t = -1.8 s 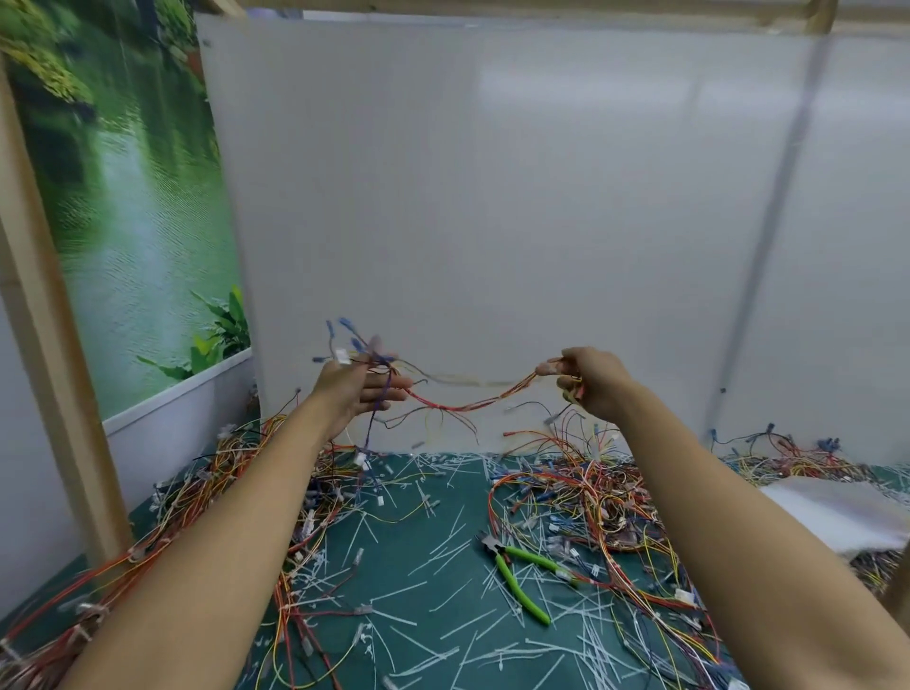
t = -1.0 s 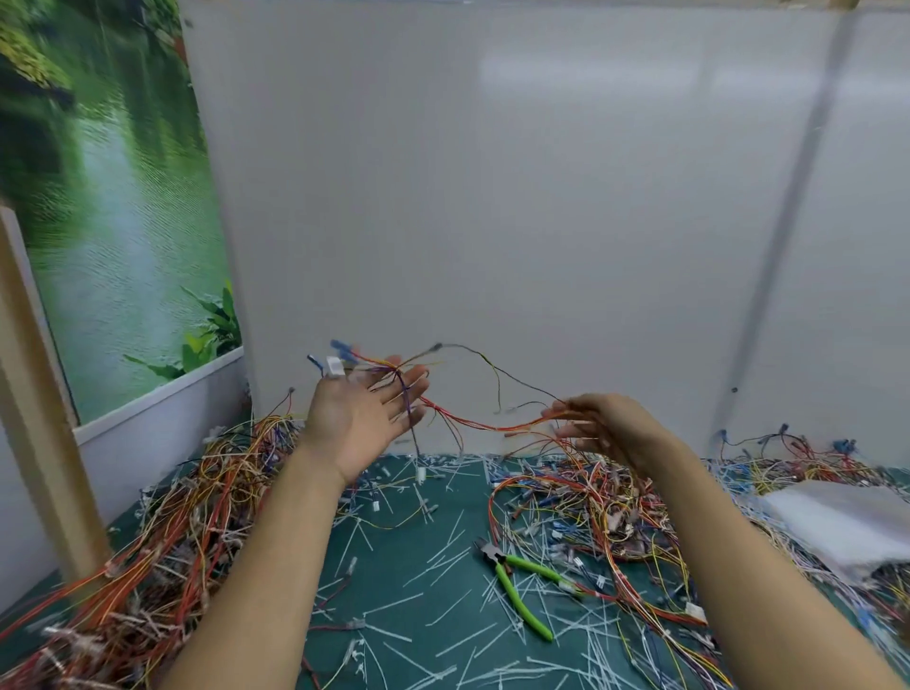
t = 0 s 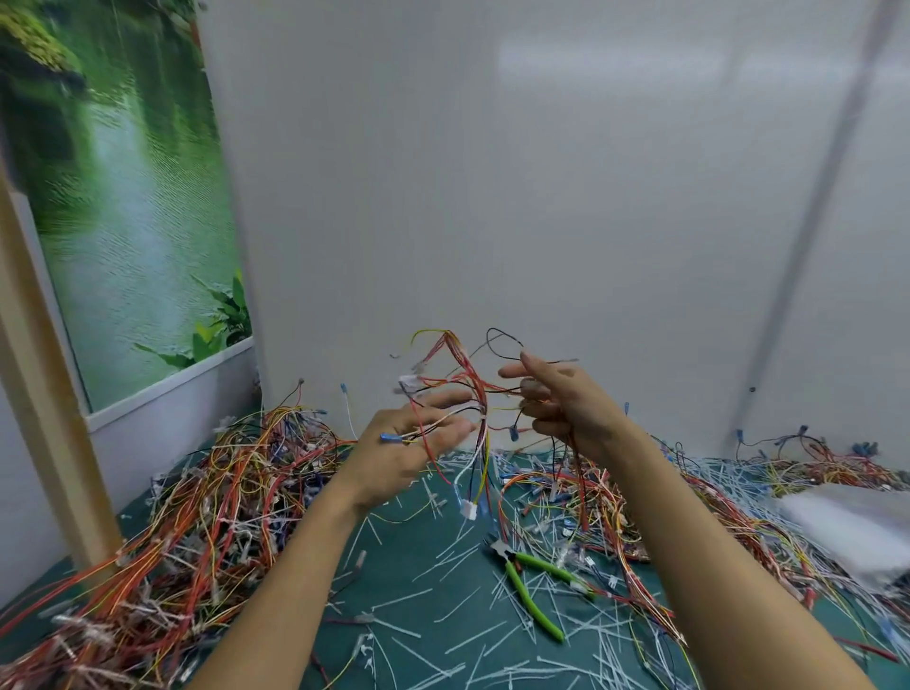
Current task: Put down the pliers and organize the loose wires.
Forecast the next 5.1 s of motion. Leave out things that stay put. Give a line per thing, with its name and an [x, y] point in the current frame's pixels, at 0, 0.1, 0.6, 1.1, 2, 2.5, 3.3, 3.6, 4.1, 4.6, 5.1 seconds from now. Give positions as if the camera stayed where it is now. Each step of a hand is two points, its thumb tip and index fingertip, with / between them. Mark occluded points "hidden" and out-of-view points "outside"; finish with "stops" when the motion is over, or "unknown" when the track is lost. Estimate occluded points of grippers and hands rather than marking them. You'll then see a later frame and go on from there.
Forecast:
red and multicolored wire harness: [462, 363] [454, 378] [459, 362] [456, 337] [447, 373] [438, 367] [452, 354] [463, 354] [473, 350] [474, 350] [455, 326]
left hand: [467, 424]/[476, 426] [445, 401]/[468, 429] [454, 412]/[451, 426] [446, 401]/[438, 385] [412, 453]/[413, 424] [410, 379]/[418, 393] [394, 340]/[414, 349] [411, 343]/[431, 356] [410, 332]/[435, 332] [416, 340]/[434, 348] [424, 316]/[437, 318]
right hand: [518, 354]/[497, 374] [500, 366]/[481, 384] [469, 403]/[465, 403] [470, 396]/[467, 391] [493, 423]/[484, 416] [488, 414]/[467, 407] [493, 378]/[492, 372] [524, 357]/[507, 358] [546, 342]/[533, 355] [539, 335]/[522, 341] [534, 339]/[518, 353]

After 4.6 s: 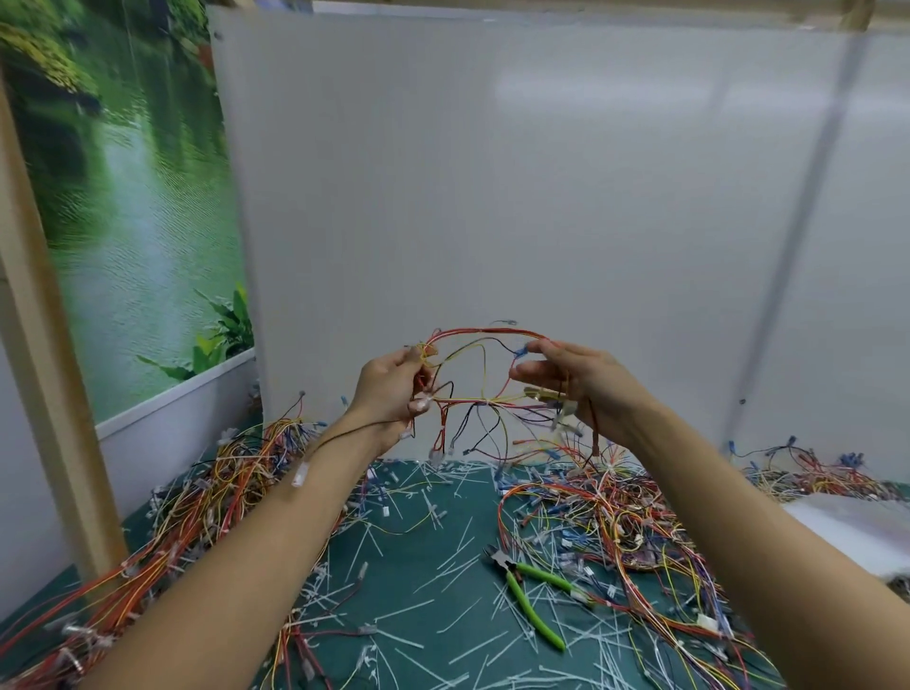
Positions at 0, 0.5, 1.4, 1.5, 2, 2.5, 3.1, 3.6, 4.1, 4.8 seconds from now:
red and multicolored wire harness: [476, 363] [458, 340] [459, 306] [465, 299] [484, 294] [476, 421] [475, 425] [483, 403] [475, 367] [496, 339]
left hand: [420, 353]/[437, 361] [429, 330]/[440, 332] [428, 342]/[423, 328] [430, 345]/[427, 331] [448, 346]/[447, 324] [427, 406]/[444, 406] [379, 430]/[414, 413] [389, 411]/[427, 398] [373, 383]/[383, 361] [552, 367]/[583, 384]
right hand: [539, 349]/[522, 355] [534, 352]/[518, 367] [531, 397]/[521, 381] [530, 395]/[522, 379] [530, 372]/[528, 380] [574, 401]/[562, 388] [592, 403]/[572, 387] [584, 394]/[582, 377] [590, 382]/[582, 399] [519, 289]/[512, 256]

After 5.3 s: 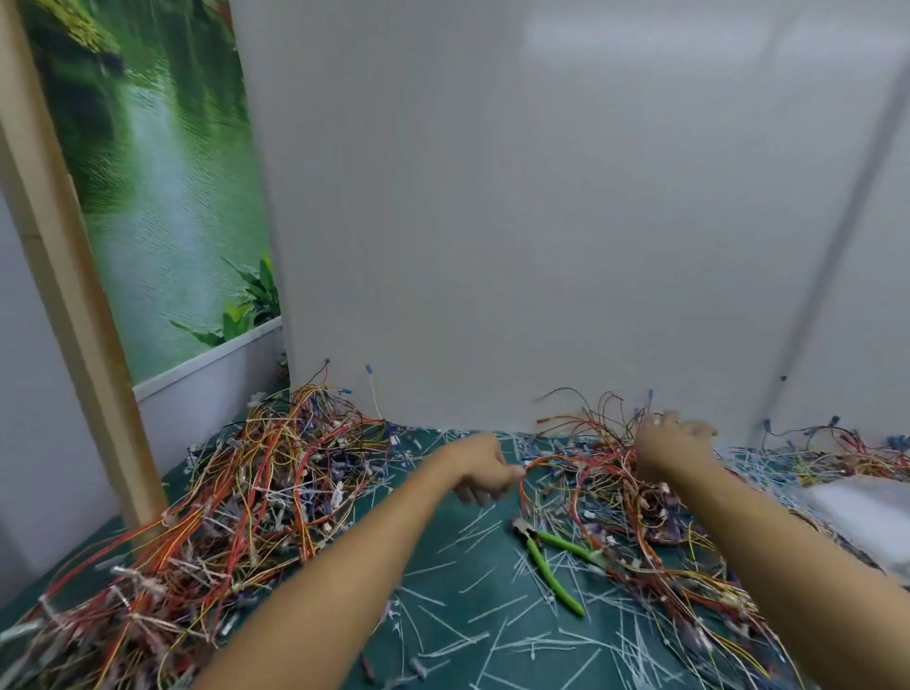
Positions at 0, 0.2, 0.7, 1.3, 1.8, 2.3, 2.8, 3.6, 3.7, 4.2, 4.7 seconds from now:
red and multicolored wire harness: hidden hidden [324, 458] [397, 452] [404, 468] [404, 475] [401, 467] [505, 358] [522, 362] [505, 340] [461, 394]
left hand: [518, 467]/[498, 495] [393, 439]/[382, 435] [346, 436]/[333, 439] [442, 433]/[441, 414] [434, 417]/[445, 406] [431, 424]/[436, 404] [432, 416]/[444, 380] [422, 380]/[416, 377] [429, 435]/[417, 426] [461, 383]/[467, 374] [408, 367]/[414, 369]
right hand: [655, 456]/[662, 423] [568, 465]/[555, 458] [512, 498]/[505, 507] [448, 413]/[438, 379] [441, 386]/[426, 395] [443, 391]/[441, 396] [443, 374]/[438, 380] [541, 306]/[525, 312] [549, 303]/[529, 312] [568, 300]/[549, 315] [539, 457]/[569, 479]

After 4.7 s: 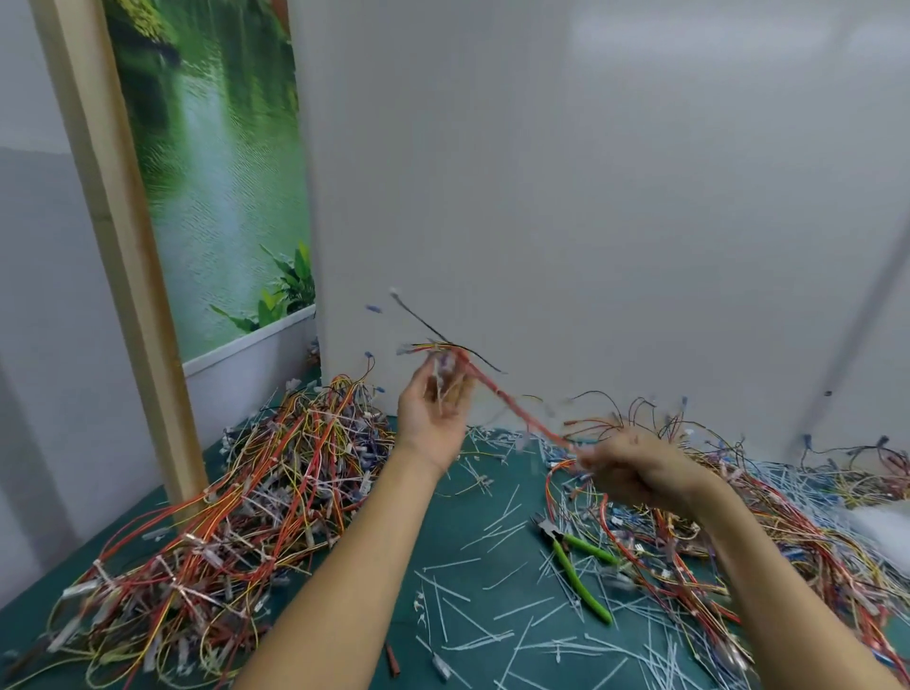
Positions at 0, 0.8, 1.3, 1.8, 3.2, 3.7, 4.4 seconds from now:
red and multicolored wire harness: [498, 391] [545, 418] [515, 427] [496, 418] [574, 390] [548, 382] [507, 407]
left hand: [445, 361]/[450, 364] [491, 453]/[501, 446] [468, 388]/[508, 399] [429, 365]/[457, 373] [563, 459]/[558, 451] [493, 395]/[491, 399] [496, 389]/[509, 397]
right hand: [577, 460]/[606, 484] [666, 363]/[654, 365] [637, 402]/[617, 408] [623, 415]/[625, 445] [610, 417]/[586, 411] [573, 400]/[561, 390] [535, 422]/[522, 416]

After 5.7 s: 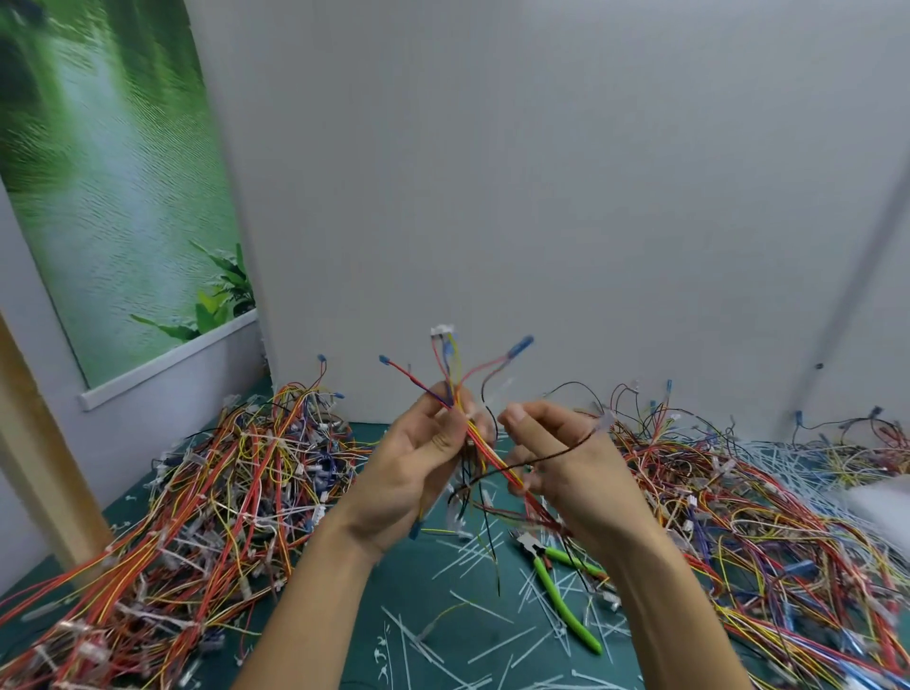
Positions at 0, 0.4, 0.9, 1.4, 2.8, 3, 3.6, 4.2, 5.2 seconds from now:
red and multicolored wire harness: [483, 448] [459, 463] [460, 449] [455, 470] [453, 465] [454, 471] [480, 448] [499, 421] [499, 429]
left hand: [468, 407]/[479, 407] [440, 418]/[448, 419] [421, 403]/[428, 400] [435, 434]/[437, 438] [479, 433]/[481, 436] [480, 433]/[484, 436] [454, 370]/[499, 416] [439, 376]/[506, 394] [514, 431]/[531, 427]
right hand: [503, 405]/[493, 427] [475, 450]/[467, 465] [505, 432]/[499, 375] [480, 448]/[454, 456] [491, 435]/[489, 449] [491, 435]/[502, 458] [534, 395]/[511, 419] [534, 402]/[532, 409] [519, 416]/[521, 433]

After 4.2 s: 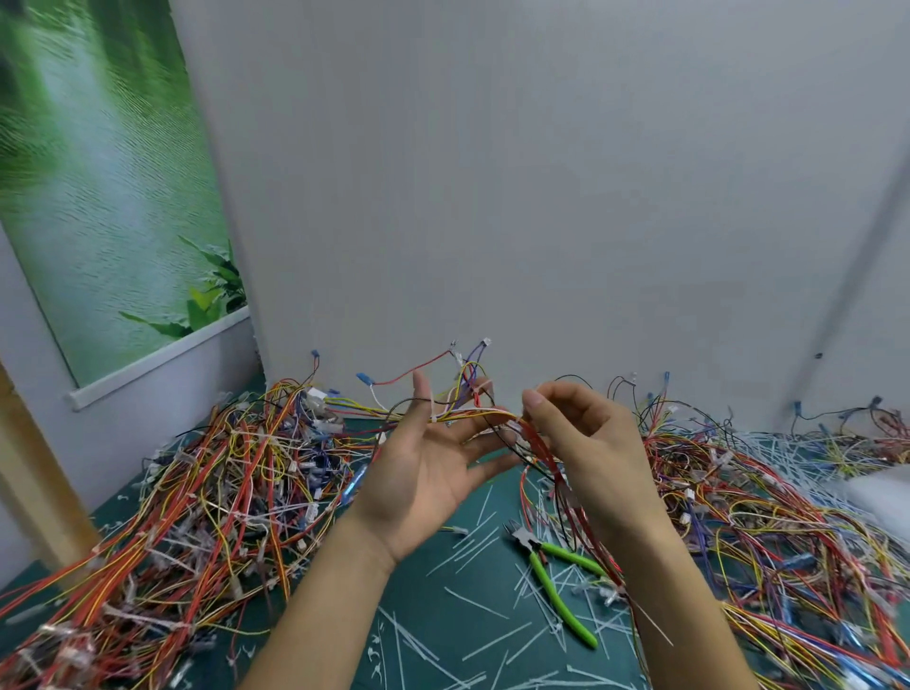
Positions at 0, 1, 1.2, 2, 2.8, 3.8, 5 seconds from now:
red and multicolored wire harness: [491, 415] [490, 424] [490, 428] [455, 461] [458, 468] [452, 467] [458, 471]
left hand: [427, 371]/[498, 388] [506, 426]/[523, 421] [509, 426]/[517, 432] [446, 416]/[451, 388] [496, 427]/[497, 419] [502, 440]/[501, 449] [501, 418]/[502, 436]
right hand: [526, 396]/[524, 403] [511, 411]/[513, 428] [512, 413]/[517, 432] [515, 432]/[513, 435] [505, 464]/[496, 451] [507, 463]/[513, 448] [545, 432]/[545, 441]

